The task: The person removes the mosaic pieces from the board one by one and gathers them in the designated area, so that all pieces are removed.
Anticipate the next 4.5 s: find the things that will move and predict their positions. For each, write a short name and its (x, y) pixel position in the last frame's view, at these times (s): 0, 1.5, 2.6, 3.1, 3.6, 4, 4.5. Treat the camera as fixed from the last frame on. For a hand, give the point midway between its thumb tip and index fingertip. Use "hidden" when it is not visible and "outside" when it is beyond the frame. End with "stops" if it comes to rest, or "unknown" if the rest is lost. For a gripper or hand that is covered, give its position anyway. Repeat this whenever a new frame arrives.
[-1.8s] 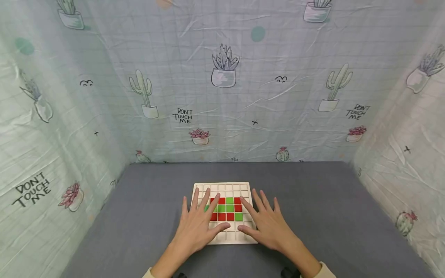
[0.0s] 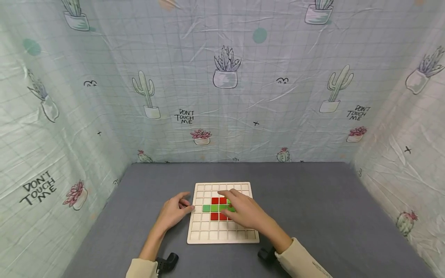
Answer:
green square mosaic tile: (207, 208) (207, 207) (207, 207) (207, 208) (207, 208) (206, 208) (214, 201)
left hand: (190, 201) (194, 209) stops
right hand: (218, 202) (204, 207) (203, 210) (204, 210) (205, 206) (205, 206) (213, 198)

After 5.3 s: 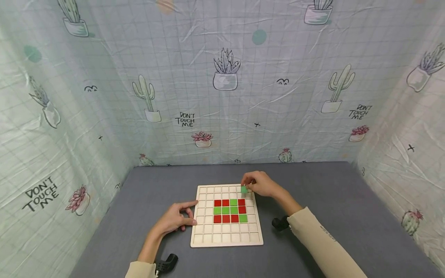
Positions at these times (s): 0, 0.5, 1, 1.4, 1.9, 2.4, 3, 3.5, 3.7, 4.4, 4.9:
green square mosaic tile: (244, 190) (256, 187) (262, 188) stops
right hand: (242, 187) (255, 185) (261, 185) (263, 186) (262, 190) (262, 190) (262, 191) (261, 190) (258, 189) (228, 192) (217, 201)

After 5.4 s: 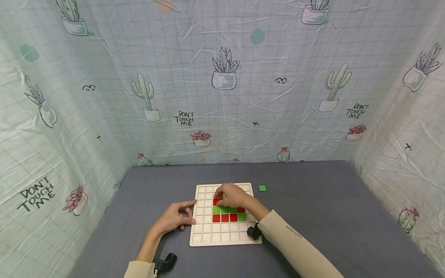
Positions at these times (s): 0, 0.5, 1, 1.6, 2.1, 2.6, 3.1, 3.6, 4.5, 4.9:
red square mosaic tile: (216, 202) (216, 202) (216, 203) (219, 199) (231, 194) (243, 189) (253, 187) (263, 185) (274, 186) (274, 187)
right hand: (214, 204) (214, 203) (214, 200) (217, 197) (230, 192) (241, 187) (251, 184) (262, 183) (273, 183) (274, 185)

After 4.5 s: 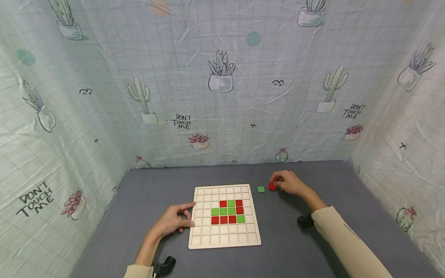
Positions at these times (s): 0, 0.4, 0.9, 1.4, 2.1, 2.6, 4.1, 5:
right hand: (272, 184) (273, 185) (272, 189) (272, 189) (272, 189) (271, 190) (258, 186) (224, 196)

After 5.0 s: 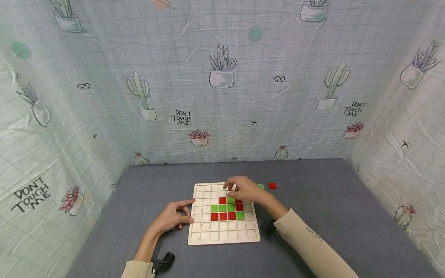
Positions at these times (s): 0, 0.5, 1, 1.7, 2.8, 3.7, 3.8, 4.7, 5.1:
lime green square mosaic tile: (214, 208) (214, 208) (214, 208) (214, 209) (214, 209) (214, 209) (215, 208) (238, 197) (250, 193)
right hand: (224, 193) (213, 200) (212, 205) (212, 210) (213, 208) (212, 207) (213, 206) (236, 196) (248, 192)

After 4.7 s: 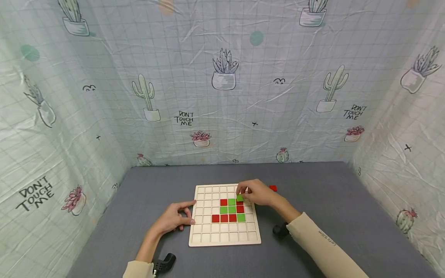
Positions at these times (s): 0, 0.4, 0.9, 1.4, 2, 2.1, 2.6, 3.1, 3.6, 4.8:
lime green square mosaic tile: (240, 198) (251, 194) (264, 190) (277, 189) (287, 187) (287, 187) (286, 187) (285, 189) (285, 189) hidden
right hand: (238, 197) (250, 193) (263, 188) (276, 187) (285, 185) (284, 185) (284, 188) (284, 189) (284, 190) (265, 185)

